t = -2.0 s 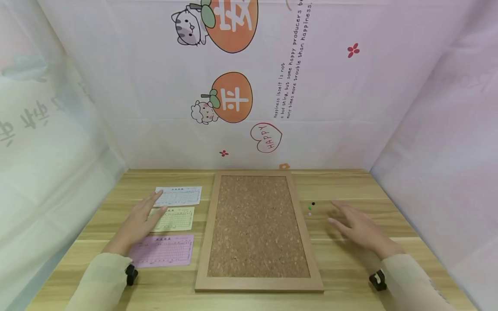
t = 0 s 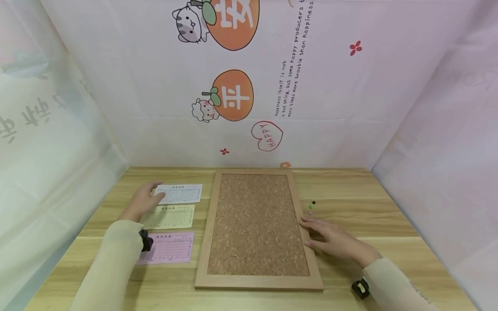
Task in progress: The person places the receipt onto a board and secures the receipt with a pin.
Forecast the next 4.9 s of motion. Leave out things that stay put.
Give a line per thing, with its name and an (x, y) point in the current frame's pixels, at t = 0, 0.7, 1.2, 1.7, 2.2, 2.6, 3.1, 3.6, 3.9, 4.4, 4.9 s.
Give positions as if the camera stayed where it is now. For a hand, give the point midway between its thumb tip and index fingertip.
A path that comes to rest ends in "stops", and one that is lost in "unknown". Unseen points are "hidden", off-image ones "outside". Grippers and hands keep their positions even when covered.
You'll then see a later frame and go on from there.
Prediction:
white paper receipt: (177, 194) (177, 194) (178, 194) (178, 195) (178, 194) (177, 194) (177, 194) (177, 188) (176, 187) (178, 183) (183, 182)
left hand: (168, 187) (162, 188) (160, 194) (160, 195) (161, 195) (162, 195) (160, 192) (157, 188) (156, 187) (157, 186) (164, 185)

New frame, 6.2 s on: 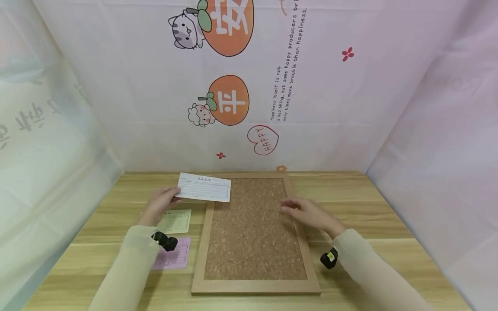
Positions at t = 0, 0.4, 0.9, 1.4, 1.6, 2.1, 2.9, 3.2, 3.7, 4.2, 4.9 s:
white paper receipt: (204, 187) (215, 189) (225, 188) (233, 188) (237, 190) (242, 190) (250, 189) stops
left hand: (185, 189) (197, 190) (205, 188) (214, 188) (217, 188) (222, 188) (230, 190) (232, 189) (235, 189) stops
right hand: (286, 205) (277, 201) (266, 197) (263, 193) (265, 193) (271, 191) (278, 189) stops

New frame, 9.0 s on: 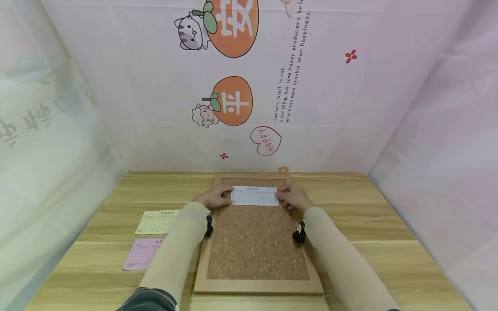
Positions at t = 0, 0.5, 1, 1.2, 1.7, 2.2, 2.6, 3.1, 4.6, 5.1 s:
black push pin: (312, 206) (312, 206) (312, 206) (312, 206) (312, 206) (312, 206) (311, 207) (312, 206) (296, 195) (281, 190)
right hand: (282, 194) (289, 191) (305, 190) (310, 192) (318, 199) (318, 205) (318, 206) (319, 206) (305, 194) (288, 190)

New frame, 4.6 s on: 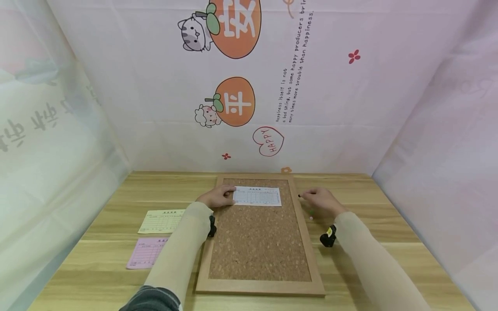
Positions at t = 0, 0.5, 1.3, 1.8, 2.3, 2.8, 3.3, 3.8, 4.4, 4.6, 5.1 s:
black push pin: (299, 196) (283, 191) (258, 187) stops
right hand: (307, 195) (290, 191) (264, 187) stops

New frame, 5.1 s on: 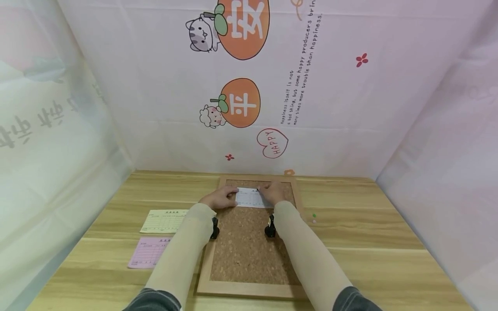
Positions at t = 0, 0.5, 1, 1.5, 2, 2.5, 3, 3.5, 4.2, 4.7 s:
right hand: (264, 190) (265, 189) (264, 190) (264, 190) (265, 190) (266, 188) (267, 187) (272, 189) (283, 205) (299, 222)

